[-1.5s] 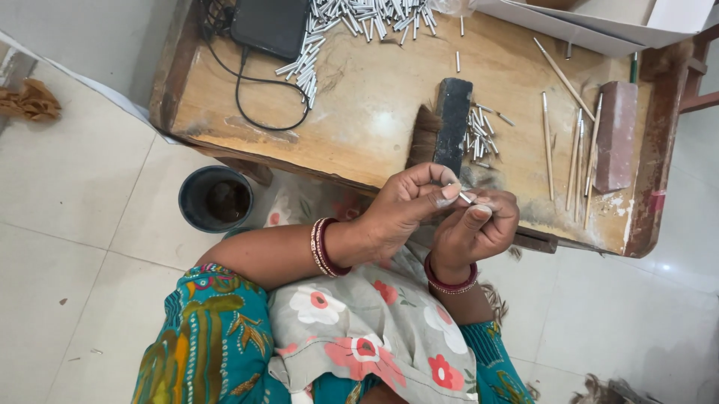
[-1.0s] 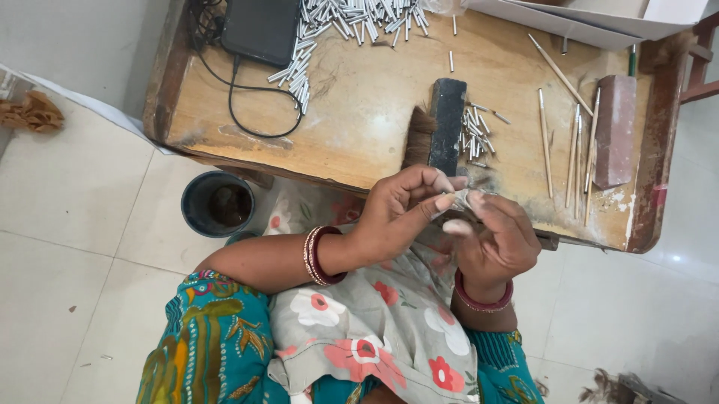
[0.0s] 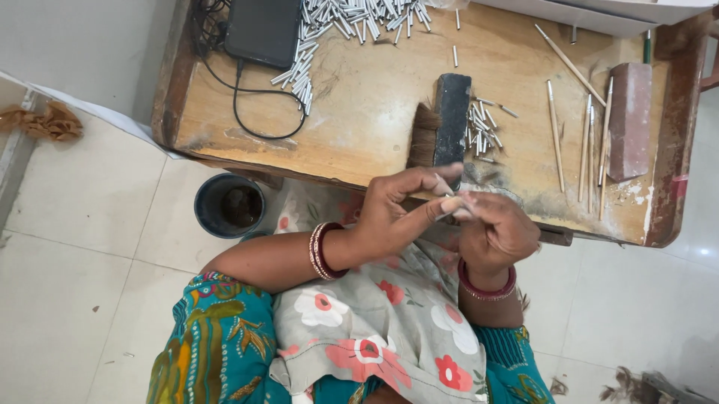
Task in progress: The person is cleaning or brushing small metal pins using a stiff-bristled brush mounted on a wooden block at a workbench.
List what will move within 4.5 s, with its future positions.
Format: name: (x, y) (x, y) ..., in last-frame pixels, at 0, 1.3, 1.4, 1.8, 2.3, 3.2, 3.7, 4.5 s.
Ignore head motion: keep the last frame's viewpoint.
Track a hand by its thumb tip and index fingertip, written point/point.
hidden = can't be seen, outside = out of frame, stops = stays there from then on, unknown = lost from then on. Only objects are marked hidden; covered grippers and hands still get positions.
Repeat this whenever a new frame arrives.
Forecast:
left hand: (447, 201)/(450, 195) (409, 184)/(408, 171) (412, 183)/(408, 174) (439, 196)/(430, 187) (445, 205)/(439, 207) (435, 152)/(442, 144) (448, 189)/(455, 187) (444, 205)/(448, 200)
right hand: (468, 195)/(475, 197) (422, 174)/(428, 173) (425, 173)/(431, 172) (459, 199)/(472, 200) (446, 200)/(454, 201) (477, 204)/(478, 196) (476, 215)/(482, 206) (460, 213)/(479, 213)

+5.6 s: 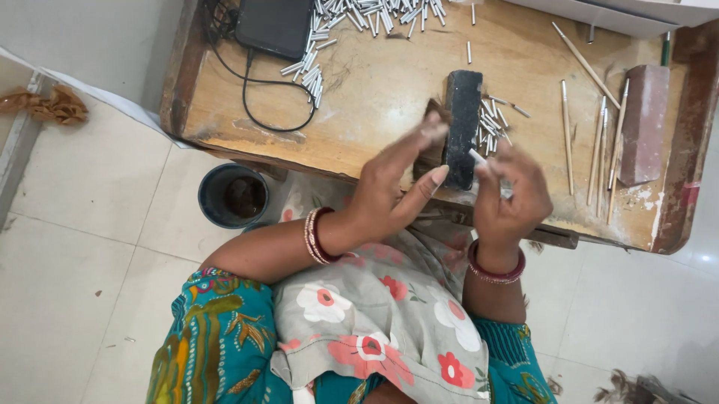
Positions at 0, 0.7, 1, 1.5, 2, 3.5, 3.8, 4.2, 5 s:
left hand: (440, 174)/(439, 132) (404, 148)/(388, 103) (409, 178)/(414, 149) (416, 178)/(412, 168) (455, 196)/(448, 193) (327, 23)/(323, 13) (337, 43)/(336, 32) (479, 185)/(479, 181) (464, 199)/(470, 196)
right hand: (482, 164)/(486, 166) (434, 181)/(442, 178) (430, 165)/(435, 171) (455, 173)/(462, 173) (456, 198)/(463, 188) (488, 201)/(494, 194) (494, 203)/(499, 196) (504, 210)/(501, 201) (464, 216)/(497, 206)

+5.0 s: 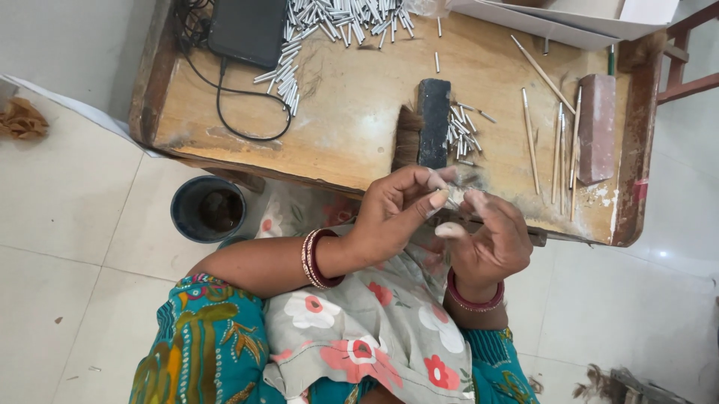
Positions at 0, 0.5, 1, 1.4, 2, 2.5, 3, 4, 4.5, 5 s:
small silver metal tube: (452, 201) (456, 209) (445, 207) (473, 152) hidden hidden hidden hidden hidden hidden
left hand: (440, 198)/(445, 195) (441, 205)/(443, 204) (437, 208)/(440, 208) (414, 175)/(419, 127) (403, 171)/(393, 121) (388, 183)/(395, 155) (401, 180)/(396, 156) (435, 202)/(432, 201) (374, 107)/(369, 100) (336, 37)/(342, 29)
right hand: (440, 214)/(470, 204) (456, 210)/(469, 209) (452, 204)/(458, 209) (466, 160)/(477, 159) (414, 188)/(428, 184) (406, 169)/(411, 169) (444, 184)/(452, 179) (442, 222)/(448, 190) (465, 202)/(467, 195) (476, 201)/(480, 195)

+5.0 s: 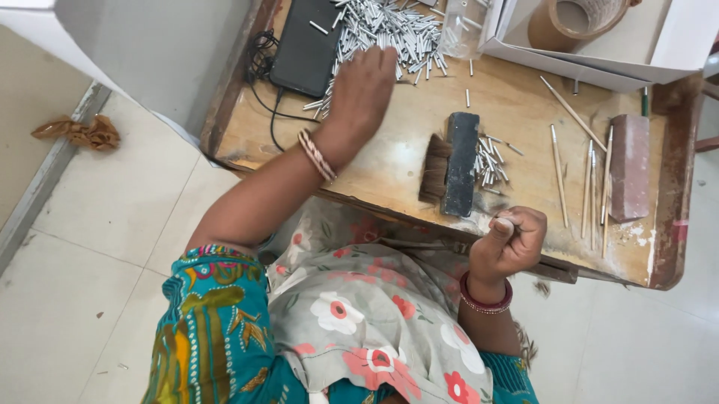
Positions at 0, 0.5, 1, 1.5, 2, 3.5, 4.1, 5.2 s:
small silver metal tube: hidden (484, 210) (478, 219) (477, 218) (475, 225) hidden hidden hidden
left hand: (380, 71)/(386, 64) (471, 200)/(476, 200) (467, 213)/(472, 209) (464, 212)/(467, 212) (466, 221)/(473, 222) (408, 186)/(422, 137) (417, 188)/(414, 154) (461, 217)/(453, 218)
right hand: (502, 222)/(507, 218) (503, 224)/(500, 218) (473, 219)/(489, 221) (471, 234)/(501, 220) (474, 222)/(485, 227) (426, 218)/(429, 194) (432, 193)/(435, 200) (463, 227)/(471, 213)

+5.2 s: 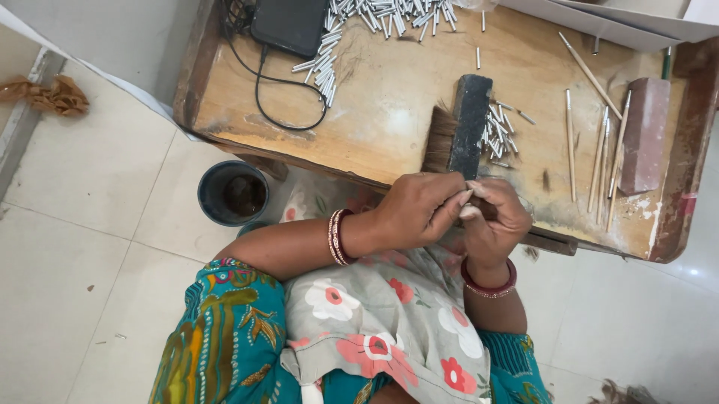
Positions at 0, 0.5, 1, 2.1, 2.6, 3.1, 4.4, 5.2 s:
left hand: (466, 197)/(457, 197) (374, 72)/(385, 59) (382, 44)/(400, 31) (475, 194)/(479, 193) (472, 195)/(477, 193) (469, 203)/(476, 200) (417, 182)/(421, 159) (461, 191)/(451, 194)
right hand: (465, 206)/(474, 190) (494, 200)/(494, 193) (499, 199)/(502, 192) (489, 208)/(503, 214) (489, 205)/(504, 210) (483, 202)/(496, 207) (433, 172)/(439, 173) (465, 195)/(475, 190)

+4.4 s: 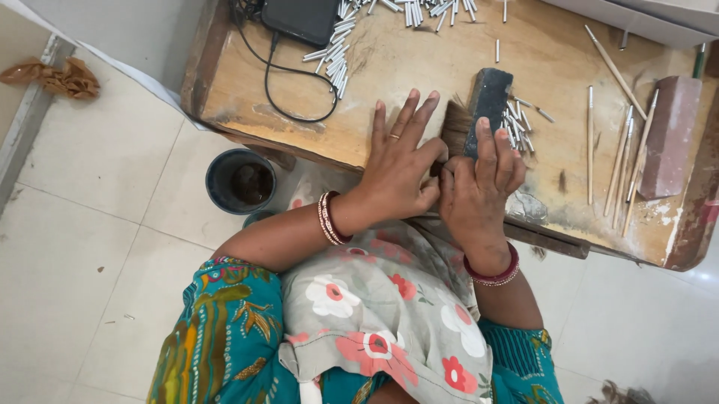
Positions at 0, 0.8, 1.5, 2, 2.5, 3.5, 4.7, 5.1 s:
left hand: (429, 180)/(435, 156) (477, 191)/(465, 193) (382, 31)/(392, 13) (455, 86)/(468, 75) (491, 188)/(497, 189) (480, 200)/(487, 197) (460, 168)/(456, 94) (475, 184)/(470, 108)
right hand: (447, 169)/(453, 171) (480, 195)/(491, 190) (488, 202)/(493, 196) (507, 205)/(511, 198) (520, 219)/(517, 208) (493, 222)/(520, 215) (517, 165)/(543, 155) (470, 181)/(482, 172)

